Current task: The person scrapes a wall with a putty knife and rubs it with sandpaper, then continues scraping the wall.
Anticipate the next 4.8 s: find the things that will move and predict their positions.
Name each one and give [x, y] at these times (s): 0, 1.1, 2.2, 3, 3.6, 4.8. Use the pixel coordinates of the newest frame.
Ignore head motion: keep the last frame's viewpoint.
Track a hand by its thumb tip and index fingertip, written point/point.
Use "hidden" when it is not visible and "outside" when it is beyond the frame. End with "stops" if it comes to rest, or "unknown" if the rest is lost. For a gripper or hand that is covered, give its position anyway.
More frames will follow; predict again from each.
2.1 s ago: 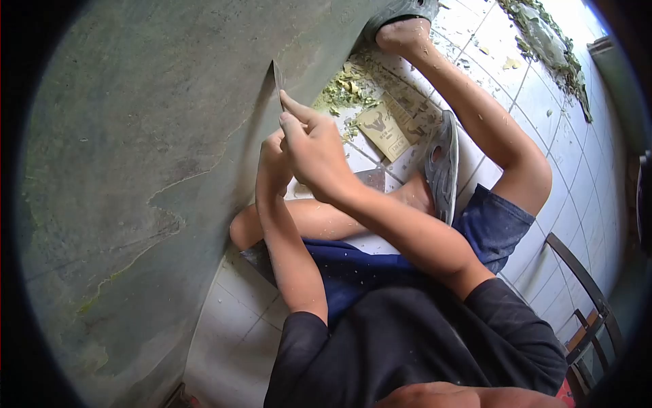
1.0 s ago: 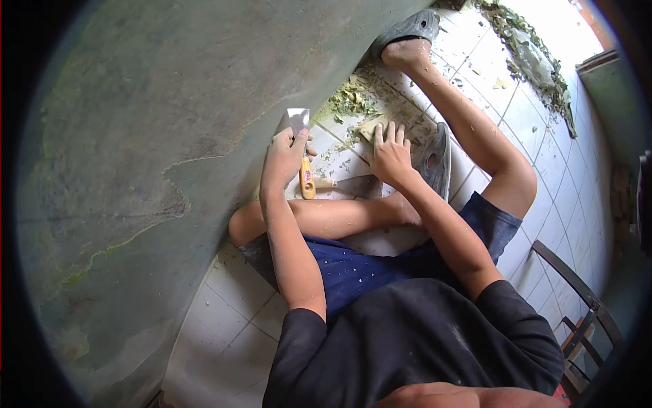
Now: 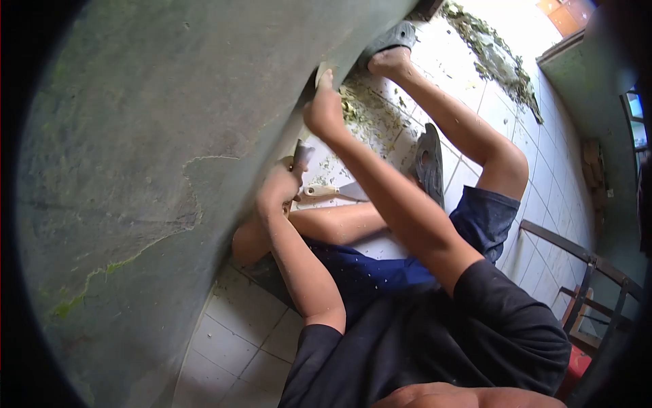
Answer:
folded sheet of sandpaper: [322, 76] [303, 85] [326, 71] [319, 69] [310, 94] [315, 73]
right hand: [312, 103]/[332, 75] [301, 116]/[319, 81] [317, 98]/[331, 67] [311, 95]/[328, 59] [301, 122]/[310, 86] [316, 103]/[319, 72]

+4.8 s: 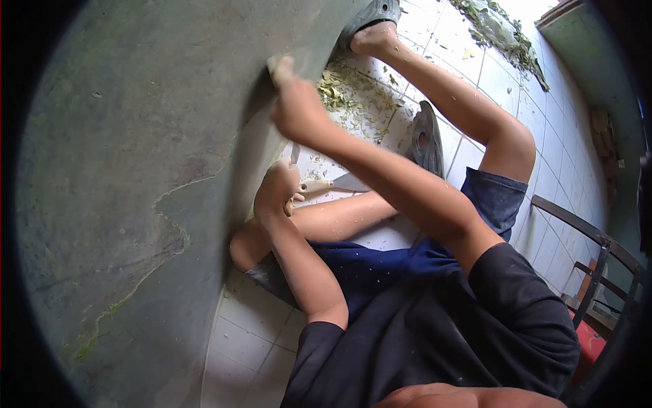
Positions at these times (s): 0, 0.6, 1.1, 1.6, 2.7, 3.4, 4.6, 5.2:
putty knife with yellow-orange handle: [292, 168] [295, 164] [290, 167] [295, 159] [305, 111] [294, 100] [305, 92] [304, 82]
folded sheet of sandpaper: [279, 69] [299, 54] [295, 78] [345, 101] [384, 94] stops
left hand: [292, 169]/[294, 168] [292, 167]/[291, 164] [286, 169]/[286, 171] [299, 147]/[301, 156] [319, 129]/[307, 134] [311, 128]/[302, 131] [326, 112]/[314, 114] [321, 104]/[312, 103]
right hand: [287, 102]/[287, 66] [301, 80]/[307, 52] [290, 100]/[298, 70] [356, 122]/[349, 91] [301, 89]/[301, 110] [289, 72]/[294, 99] [299, 69]/[306, 93] [299, 59]/[308, 81]

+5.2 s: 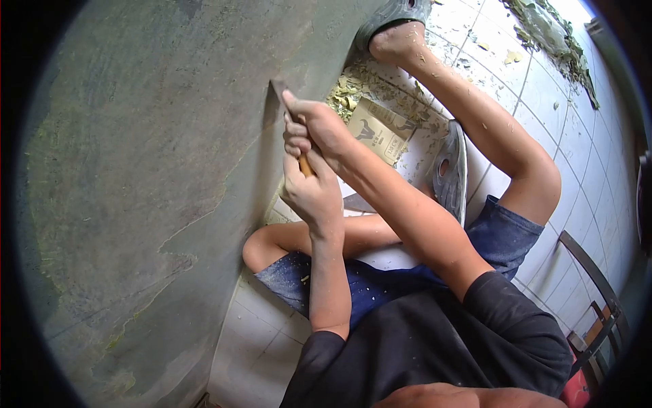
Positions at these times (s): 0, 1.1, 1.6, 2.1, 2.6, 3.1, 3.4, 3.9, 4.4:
putty knife with yellow-orange handle: [290, 119] [306, 101] [298, 109] [303, 113] [305, 106] [307, 98] [313, 86] [302, 120] [294, 138]
left hand: [309, 144]/[302, 140] [318, 125]/[313, 132] [316, 131]/[311, 143] [320, 135]/[313, 148] [321, 127]/[313, 140] [322, 119]/[315, 133] [329, 107]/[320, 121] [320, 141]/[315, 150] [308, 159]/[306, 166]
right hand: [284, 91]/[294, 118] [303, 69]/[308, 92] [287, 80]/[297, 106] [296, 84]/[302, 107] [298, 75]/[308, 100] [301, 69]/[309, 92] [312, 54]/[314, 77] [289, 88]/[298, 111] [281, 106]/[285, 122]

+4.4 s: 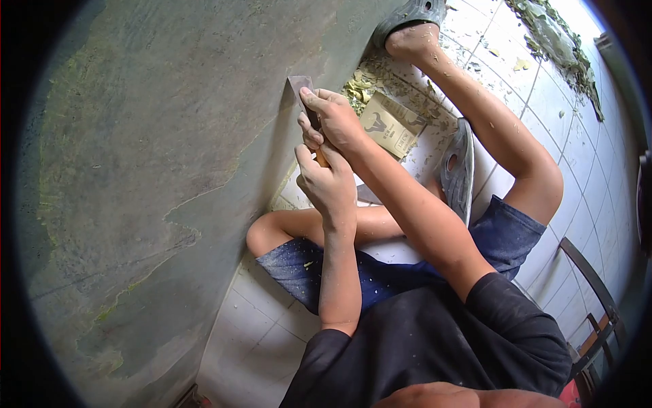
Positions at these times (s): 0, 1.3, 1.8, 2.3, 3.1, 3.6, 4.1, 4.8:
putty knife with yellow-orange handle: [312, 118] [313, 86] [321, 107] [312, 157] [311, 159] [252, 210] [259, 206] [263, 198]
folded sheet of sandpaper: [391, 124] hidden hidden [385, 116] [409, 103] [282, 96] [281, 87] [302, 58]
left hand: [324, 140]/[321, 148] [332, 113]/[325, 118] [329, 120]/[324, 143] [316, 164]/[319, 179] [319, 164]/[322, 178] [258, 211]/[272, 212] [263, 209]/[279, 213] [269, 203]/[283, 204]
right hand: [302, 87]/[304, 103] [306, 54]/[310, 77] [329, 69]/[322, 95] [380, 140]/[383, 114] [410, 121]/[415, 88] [283, 124]/[284, 80] [289, 109]/[297, 68] [302, 82]/[312, 42]

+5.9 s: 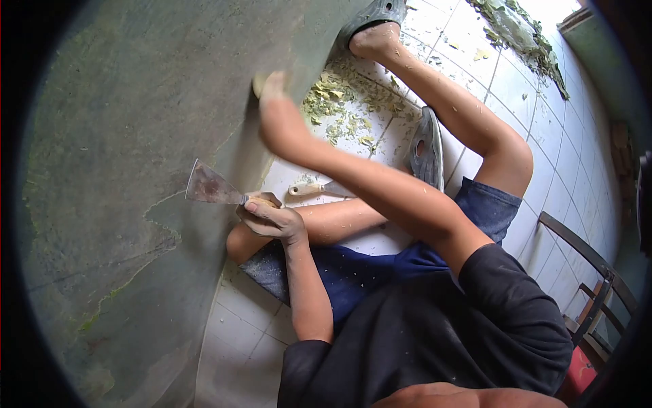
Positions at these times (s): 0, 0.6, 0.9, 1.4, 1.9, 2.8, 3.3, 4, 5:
putty knife with yellow-orange handle: [241, 200] [247, 193] [247, 194] [249, 192] [249, 195] [239, 204] [266, 173] [300, 153] [250, 21]
folded sheet of sandpaper: [269, 86] [283, 67] [283, 71] [298, 64] [284, 74] [260, 74] [331, 111] [371, 161] [371, 161]
left hand: [244, 202]/[259, 200] [250, 194]/[263, 196] [249, 198]/[266, 198] [250, 197]/[269, 199] [250, 195]/[265, 199] [240, 204]/[255, 206] [270, 175]/[283, 180] [295, 162]/[307, 167] [276, 41]/[260, 39]
right hand: [271, 109]/[277, 74] [281, 98]/[283, 60] [284, 101]/[287, 62] [291, 90]/[296, 59] [280, 107]/[283, 76] [268, 104]/[274, 68] [332, 110]/[327, 100] [304, 161]/[304, 168] outside/[232, 26]

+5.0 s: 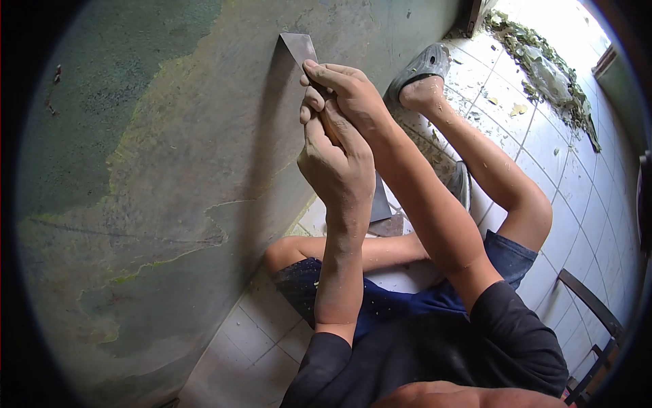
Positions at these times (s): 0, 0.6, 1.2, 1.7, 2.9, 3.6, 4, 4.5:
putty knife with yellow-orange handle: [316, 84] [319, 80] [326, 70] [326, 75] [356, 163] [316, 210] [272, 222] [185, 241]
left hand: [334, 105]/[323, 98] [337, 94]/[326, 86] [341, 92]/[334, 85] [344, 93]/[340, 93] [334, 183]/[340, 188] [261, 189]/[286, 204] [243, 197]/[260, 214] [137, 209]/[168, 222]
right hand: [310, 61]/[302, 84] [308, 56]/[305, 78] [314, 51]/[312, 70] [313, 52]/[312, 72] [364, 180]/[362, 178] [328, 237]/[318, 194] [291, 250]/[272, 214] [200, 258]/[208, 263]

